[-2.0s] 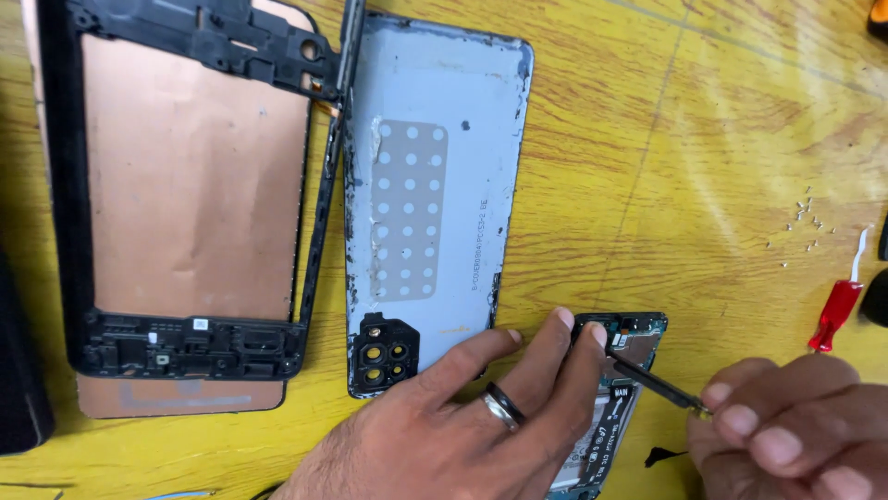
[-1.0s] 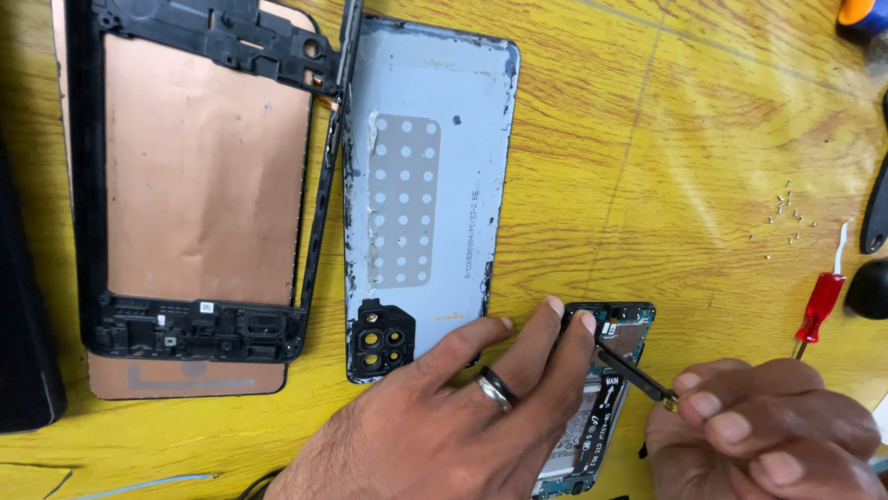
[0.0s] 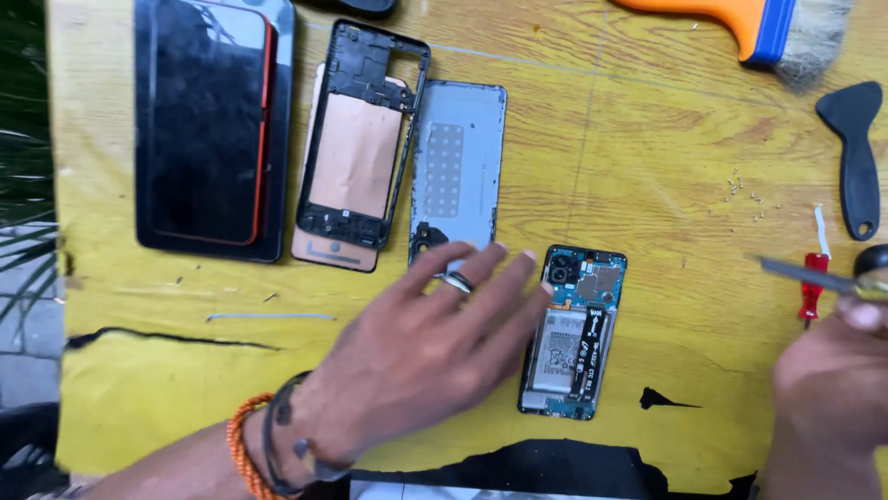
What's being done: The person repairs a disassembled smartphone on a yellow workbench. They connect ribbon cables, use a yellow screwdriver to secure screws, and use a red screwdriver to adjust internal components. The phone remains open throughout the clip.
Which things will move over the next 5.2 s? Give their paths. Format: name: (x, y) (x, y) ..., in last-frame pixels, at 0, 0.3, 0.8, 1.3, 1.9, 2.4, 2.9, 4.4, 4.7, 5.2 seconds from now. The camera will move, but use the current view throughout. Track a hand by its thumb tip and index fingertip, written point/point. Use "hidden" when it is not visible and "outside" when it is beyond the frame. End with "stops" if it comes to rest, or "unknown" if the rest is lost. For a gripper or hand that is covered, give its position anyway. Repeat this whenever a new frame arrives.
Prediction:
yellow-handled screwdriver: (781, 255) (798, 205) (676, 191) (663, 193) (646, 183) (637, 185) (634, 179) (631, 187) (626, 185) (632, 192)
thin light-blue antenna cable: (271, 317) (271, 317) (271, 317) (271, 317) (271, 317) (271, 317) (271, 317) (272, 344) (298, 373) (329, 423)
left hand: (520, 326)/(543, 291) (448, 302)/(460, 271) (566, 379)/(570, 350) (542, 349)/(549, 318) (381, 223)/(374, 198) (369, 205)/(370, 200) (379, 224)/(385, 209) (342, 468)/(266, 393) (306, 438)/(301, 422) (278, 453)/(281, 455)

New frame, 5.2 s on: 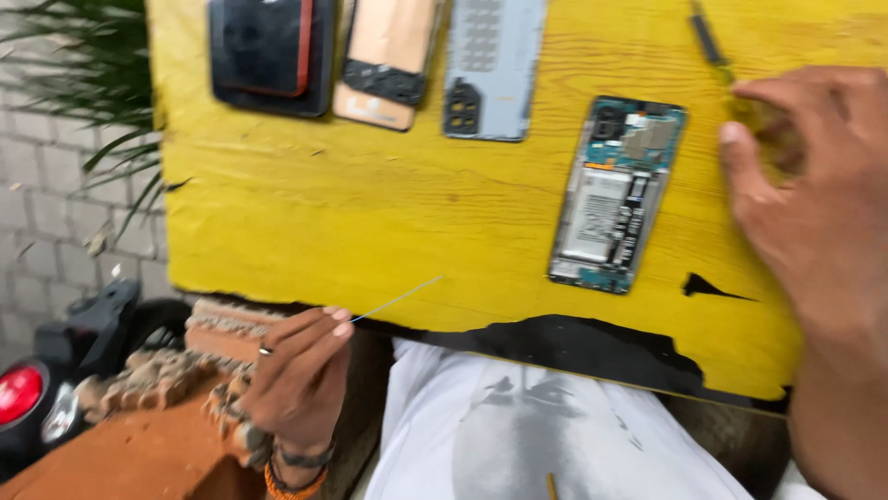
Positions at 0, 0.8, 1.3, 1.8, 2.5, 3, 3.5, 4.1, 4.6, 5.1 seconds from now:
yellow-handled screwdriver: (730, 81) (749, 95) (749, 95) (728, 69) outside stops
thin light-blue antenna cable: (388, 303) (639, 241) outside outside (718, 246) (722, 306) (737, 292) (735, 279) (744, 285) (773, 197)
left hand: (345, 327)/(347, 327) (594, 271)/(578, 266) (645, 183)/(705, 150) (709, 76)/(711, 55) (701, 268)/(757, 265) (703, 271)/(743, 260) (748, 264)/(748, 255) (756, 246)/(747, 239) (765, 252)/(757, 237) (779, 269)/(782, 232)
right hand: (733, 125)/(745, 91) (691, 230)/(680, 216) outside outside (726, 238)/(721, 262) outside outside outside outside outside

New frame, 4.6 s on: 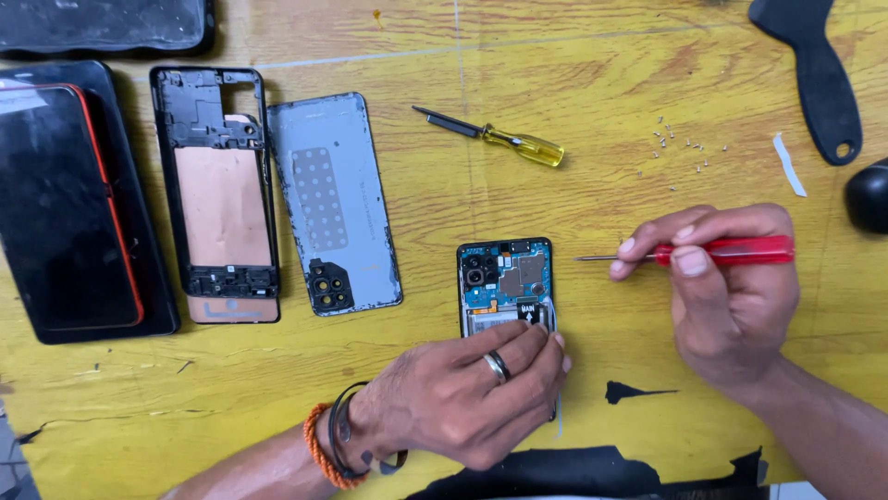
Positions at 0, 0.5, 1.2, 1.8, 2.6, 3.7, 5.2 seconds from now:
red-handled screwdriver: (683, 254) (699, 275) (712, 290) (705, 301) (686, 309) stops
thin light-blue antenna cable: (561, 411) (556, 336) (558, 341) (556, 344) stops
left hand: (557, 392)/(561, 362) (559, 421)/(564, 374) (567, 443)/(573, 376) (564, 441)/(572, 375) (563, 435)/(569, 379) (565, 432)/(568, 383) (561, 434)/(561, 395)
right hand: (684, 246)/(690, 236) (703, 275)/(701, 265) (709, 294)/(705, 282) (696, 305)/(681, 306) (672, 319)/(666, 311) (668, 320)/(662, 312) (664, 327)/(653, 316)

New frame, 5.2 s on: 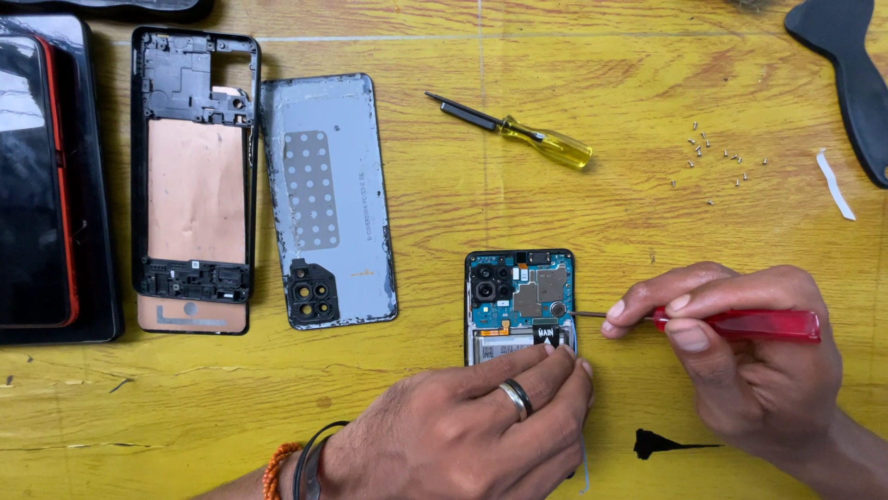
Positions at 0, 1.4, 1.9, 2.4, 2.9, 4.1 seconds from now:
left hand: (584, 424)/(580, 391) (584, 424)/(587, 376) (591, 432)/(589, 370) (587, 435)/(588, 372) stops
right hand: (679, 326)/(667, 319) (676, 313)/(668, 315) (685, 309)/(676, 312) (680, 311)/(664, 326) (680, 312)/(663, 329) (662, 302)/(645, 313)

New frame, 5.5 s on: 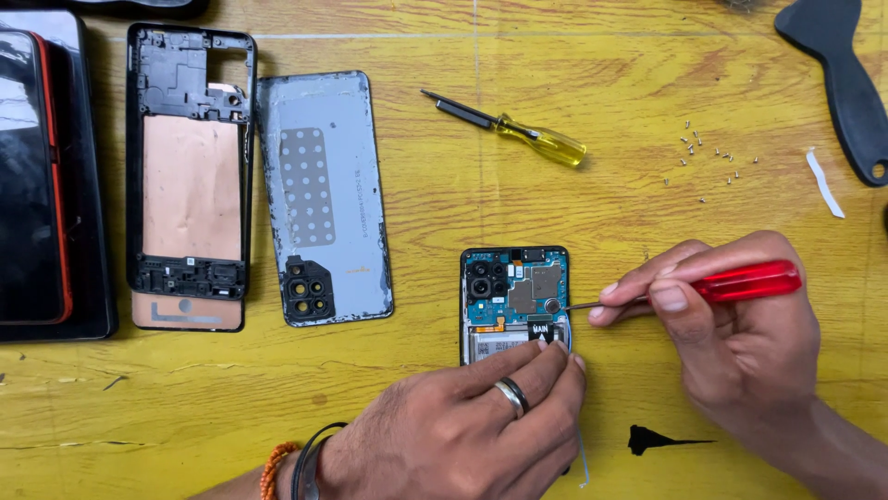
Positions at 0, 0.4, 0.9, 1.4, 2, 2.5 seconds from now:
red-handled screwdriver: (683, 292) (684, 294) (691, 293) (686, 296) (681, 302) (675, 331)
thin light-blue antenna cable: (569, 340) (571, 340) (575, 341) (580, 403) (568, 395) (569, 397)
left hand: (581, 422)/(578, 377) (583, 419)/(571, 386) (587, 424)/(579, 383) (576, 397)/(578, 367) (544, 335)/(558, 315) (541, 332)/(555, 321)
right hand: (663, 285)/(672, 275) (669, 290)/(677, 276) (680, 287)/(690, 274) (670, 290)/(680, 277) (656, 295)/(667, 285) (648, 330)/(651, 320)

